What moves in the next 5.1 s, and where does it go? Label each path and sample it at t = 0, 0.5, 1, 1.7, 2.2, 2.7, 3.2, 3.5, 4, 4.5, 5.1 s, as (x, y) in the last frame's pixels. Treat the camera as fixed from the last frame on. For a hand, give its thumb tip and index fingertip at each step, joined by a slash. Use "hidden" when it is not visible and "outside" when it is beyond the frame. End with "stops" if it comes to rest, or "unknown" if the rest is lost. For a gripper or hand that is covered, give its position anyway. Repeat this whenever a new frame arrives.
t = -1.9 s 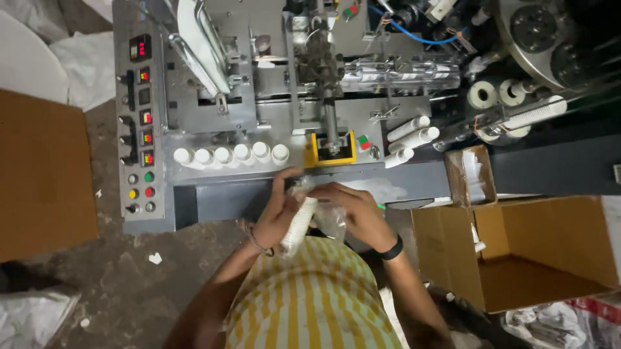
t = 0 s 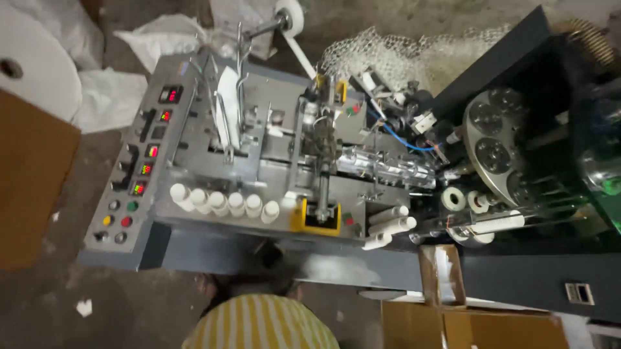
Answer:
short white paper cup stack: (270, 212) (270, 212) (270, 212) (270, 212) (270, 212) (270, 212) (275, 220) (272, 239) (267, 247) (460, 323) hidden
clear plastic sleeve: hidden hidden hidden (296, 269) (279, 272) (264, 260) (271, 225) (269, 241) (271, 242) (456, 322) hidden

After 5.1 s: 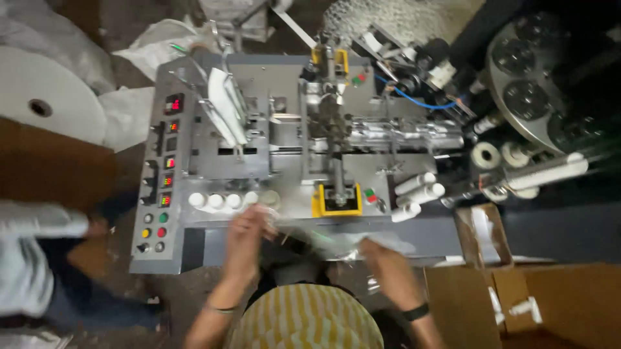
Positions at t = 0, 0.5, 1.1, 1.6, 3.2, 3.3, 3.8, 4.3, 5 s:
clear plastic sleeve: (315, 242) (289, 245) (277, 210) hidden hidden hidden hidden hidden hidden
clear plastic sleeve: hidden hidden hidden hidden (445, 313) (459, 307) (475, 307) (421, 292) (272, 250)
left hand: (271, 218)/(276, 220) (274, 232)/(270, 238) (278, 227)/(276, 217) (266, 230)/(270, 215) unknown
right hand: (363, 256)/(360, 245) (301, 272)/(298, 262) (285, 213)/(287, 203) (257, 227)/(253, 221) (457, 307)/(456, 307) (454, 302)/(454, 302) (437, 297)/(442, 293) (437, 292)/(436, 280) (266, 269)/(265, 265)

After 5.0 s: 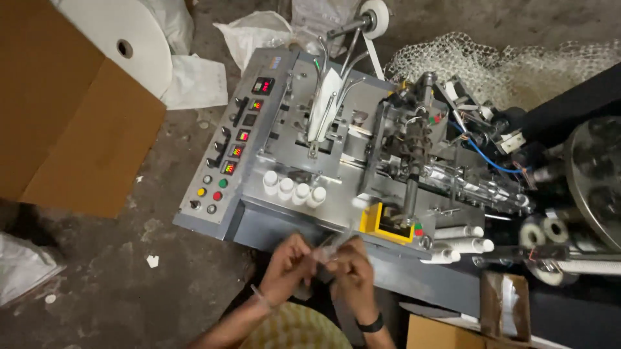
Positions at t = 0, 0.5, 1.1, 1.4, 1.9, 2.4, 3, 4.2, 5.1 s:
short white paper cup stack: (316, 197) (316, 197) (336, 240) (346, 240) outside stops
clear plastic sleeve: (328, 251) (325, 235) (331, 240) (351, 231) outside stops
long white paper cup stack: (590, 267) (590, 267) (590, 267) (590, 267) (590, 267) (612, 264) (605, 282) (512, 276) (494, 258)
left hand: (313, 253)/(305, 255) (317, 252)/(318, 246) (315, 239)/(307, 233) (337, 228)/(343, 224) (386, 277)/(387, 272) (408, 305)/(411, 286) (601, 268)/(571, 228) (535, 302)/(536, 258) (514, 269)/(516, 243)
right hand: (329, 267)/(332, 264) (335, 246)/(333, 241) (311, 259)/(312, 254) (366, 217)/(370, 211) (418, 309)/(419, 293) (573, 267)/(594, 255) (616, 318)/outside (475, 259)/(486, 249) (460, 261)/(476, 252)

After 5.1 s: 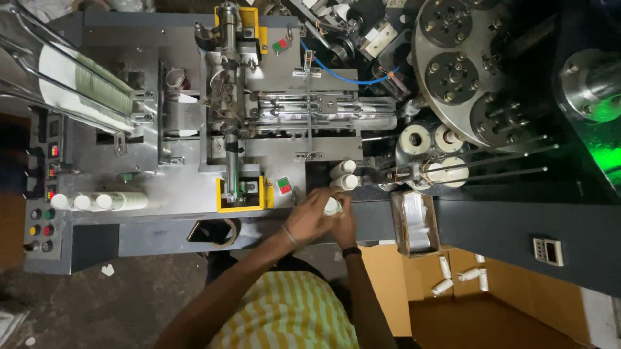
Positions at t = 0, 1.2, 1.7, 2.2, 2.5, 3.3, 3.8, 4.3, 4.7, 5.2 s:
long white paper cup stack: (333, 206) (171, 224) (19, 279) outside outside (42, 315) (76, 280) (81, 261) (94, 261) (205, 240)
short white paper cup stack: hidden hidden hidden hidden hidden hidden hidden (186, 209) (176, 200) (177, 201)
left hand: (338, 218)/(337, 187) (149, 170)/(161, 141) (2, 271)/(80, 251) outside/(11, 235) outside/(20, 236) (44, 310)/(74, 278) (48, 266)/(89, 258) (90, 264)/(98, 252) (102, 263)/(106, 253) (145, 254)/(171, 251)
right hand: (322, 210)/(339, 194) (204, 309)/(205, 280) (13, 236)/(40, 196) (118, 216)/(126, 196) (119, 216)/(124, 194) (123, 215)/(132, 199) (114, 243)/(124, 227) (131, 228)/(141, 214) (132, 217)/(143, 193) (199, 248)/(214, 233)

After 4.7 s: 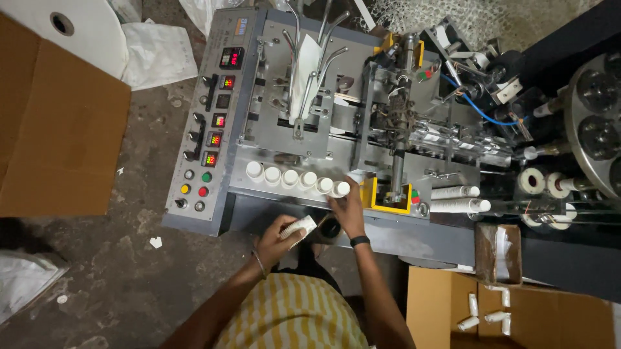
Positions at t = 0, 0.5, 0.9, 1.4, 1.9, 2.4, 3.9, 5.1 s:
long white paper cup stack: (298, 229) (407, 230) (493, 206) hidden hidden hidden hidden hidden
tall white paper cup stack: (460, 206) (460, 206) (460, 206) (465, 235) (514, 278) (346, 270) (327, 264) (291, 256)
short white paper cup stack: hidden hidden hidden hidden hidden (413, 204) (364, 182) (364, 182)
left hand: (302, 232)/(299, 224) (332, 232)/(339, 235) (405, 244)/(401, 243) (423, 250)/(412, 249) (464, 270)/(478, 293) (353, 252)/(352, 229) (317, 268)/(329, 258) (299, 250)/(296, 249)
right hand: (329, 197)/(344, 178) (398, 236)/(409, 226) (479, 205)/(505, 206) (420, 211)/(420, 201) (499, 242)/(499, 224) (402, 210)/(426, 196) (360, 237)/(361, 218) (337, 201)/(350, 192)

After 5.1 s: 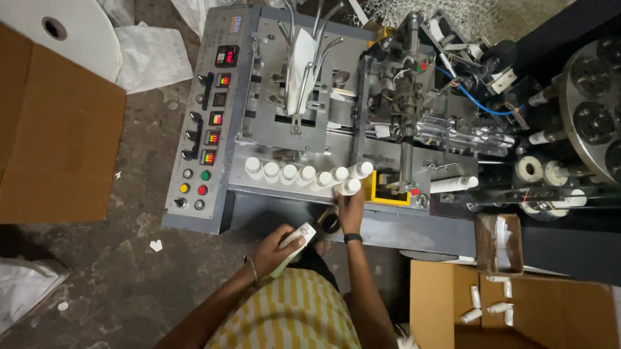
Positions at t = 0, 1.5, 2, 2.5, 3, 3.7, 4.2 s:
tall white paper cup stack: (293, 247) (300, 234) (311, 221) (307, 217) (434, 234) (428, 209) (428, 209)
left hand: (301, 241)/(298, 241) (301, 237)/(299, 228) (298, 216)/(299, 218) (299, 211)/(298, 213) (339, 238)/(339, 240) (414, 245)/(406, 246) (451, 242)/(446, 243)
right hand: (337, 192)/(350, 182) (327, 198)/(340, 189) (315, 219)/(328, 205) (322, 206)/(333, 193) (431, 227)/(445, 232) (529, 243)/(541, 247) (519, 243)/(537, 241)

